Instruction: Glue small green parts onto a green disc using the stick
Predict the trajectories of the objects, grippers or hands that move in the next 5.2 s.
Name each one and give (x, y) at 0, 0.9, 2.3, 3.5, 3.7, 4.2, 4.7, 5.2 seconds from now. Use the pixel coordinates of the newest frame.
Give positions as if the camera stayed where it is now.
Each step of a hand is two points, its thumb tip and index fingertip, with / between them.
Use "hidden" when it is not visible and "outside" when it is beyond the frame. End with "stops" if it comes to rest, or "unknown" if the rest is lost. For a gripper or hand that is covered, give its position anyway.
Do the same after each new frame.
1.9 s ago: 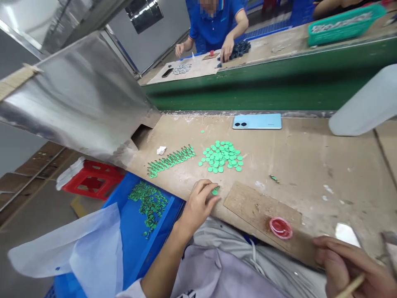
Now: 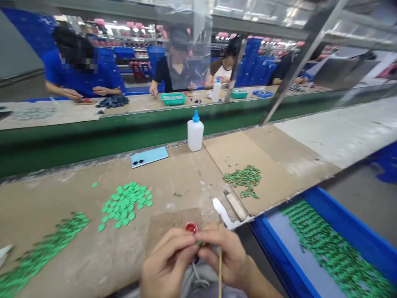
green plastic disc: (199, 243) (174, 252) (173, 262) (187, 263) (188, 265) (189, 265) (190, 264) (190, 267)
thin wooden glue stick: (220, 272) (236, 220) (210, 217) (234, 258) (231, 266) (225, 266) (222, 264) (220, 257)
left hand: (188, 247)/(191, 250) (177, 251)/(175, 247) (175, 262)/(175, 259) (193, 267)/(189, 255) (194, 266)/(192, 255) (195, 268)/(193, 254) (195, 268)/(193, 254) (195, 270)/(195, 261)
right hand: (206, 257)/(198, 234) (219, 207)/(215, 215) (197, 223)/(197, 230) (205, 275)/(202, 272) (203, 274)/(197, 277) (200, 270)/(194, 280) (198, 268)/(192, 275) (195, 272)/(194, 271)

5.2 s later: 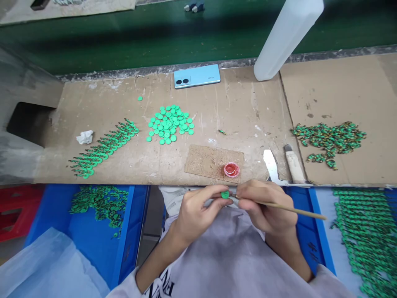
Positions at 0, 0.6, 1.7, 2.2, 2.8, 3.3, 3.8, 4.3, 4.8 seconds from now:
green plastic disc: (225, 195) (225, 195) (224, 198) (219, 193) (224, 202) (220, 194) (225, 193) (220, 187) (220, 188)
thin wooden glue stick: (279, 207) (292, 207) (273, 207) (275, 231) (351, 208) (295, 179) (284, 194) (265, 191) (260, 195)
small green and brown figurine: hidden hidden hidden hidden hidden (275, 169) (257, 187) (232, 184) (227, 187)
left hand: (230, 199)/(231, 192) (232, 202)/(230, 190) (226, 199)/(230, 195) (223, 196)/(224, 188) (235, 208)/(228, 199) (222, 190)/(225, 187) (230, 194)/(230, 187) (224, 189)/(225, 179) (223, 190)/(225, 180)
right hand: (240, 205)/(236, 202) (254, 206)/(243, 204) (229, 209)/(239, 208) (231, 217)/(228, 214) (339, 201)/(306, 195) (266, 174)/(283, 170) (254, 194)/(255, 186) (235, 188)/(233, 183) (231, 190)/(226, 189)

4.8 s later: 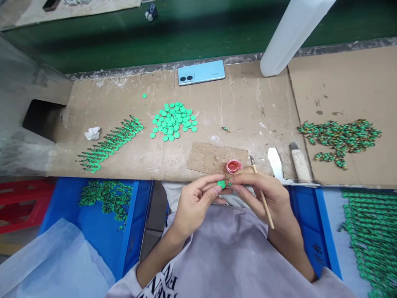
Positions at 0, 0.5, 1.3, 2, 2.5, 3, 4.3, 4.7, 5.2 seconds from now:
green plastic disc: (221, 185) (226, 191) (232, 204) (231, 207) (232, 208) (231, 211) (231, 206) stops
small green and brown figurine: (228, 184) (231, 186) (233, 195) (232, 198) (233, 200) (232, 202) (231, 195) stops
left hand: (225, 186)/(227, 177) (228, 195)/(231, 186) (234, 202)/(234, 205) (233, 207)/(225, 214) (231, 206)/(224, 215) (230, 207)/(215, 220) (230, 203)/(212, 217) (235, 206)/(219, 214) (227, 202)/(214, 218)
right hand: (233, 187)/(227, 185) (232, 189)/(231, 186) (235, 194)/(231, 194) (233, 196)/(232, 196) (234, 198)/(234, 199) (233, 201)/(232, 200) (231, 196)/(231, 191) (232, 196)/(233, 192) (231, 197)/(232, 195)

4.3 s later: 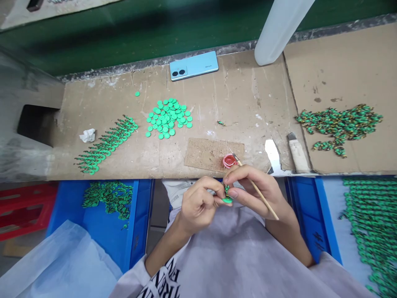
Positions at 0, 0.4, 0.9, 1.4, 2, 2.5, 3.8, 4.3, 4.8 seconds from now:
green plastic disc: (227, 200) (228, 200) (226, 201) (229, 199) (227, 201) (221, 202) (215, 196) (235, 211) (228, 210)
thin wooden glue stick: (256, 187) (256, 187) (256, 189) (257, 188) (257, 189) (258, 201) (277, 201) (265, 190) (261, 190)
small green and brown figurine: (226, 190) (227, 190) (226, 191) (227, 189) (227, 191) (222, 190) (218, 186) (235, 199) (232, 199)
left hand: (225, 198)/(209, 212) (231, 200)/(216, 209) (223, 197)/(211, 213) (228, 198)/(215, 212) (223, 197)/(212, 214) (224, 201)/(204, 210) (219, 193)/(201, 204) (237, 210)/(220, 219) (228, 203)/(204, 218)
right hand: (226, 191)/(226, 186) (228, 191)/(228, 187) (226, 192)/(227, 189) (227, 190)/(227, 187) (226, 191)/(227, 188) (227, 205)/(225, 207) (269, 203)/(240, 196) (236, 194)/(231, 194) (235, 197)/(229, 195)

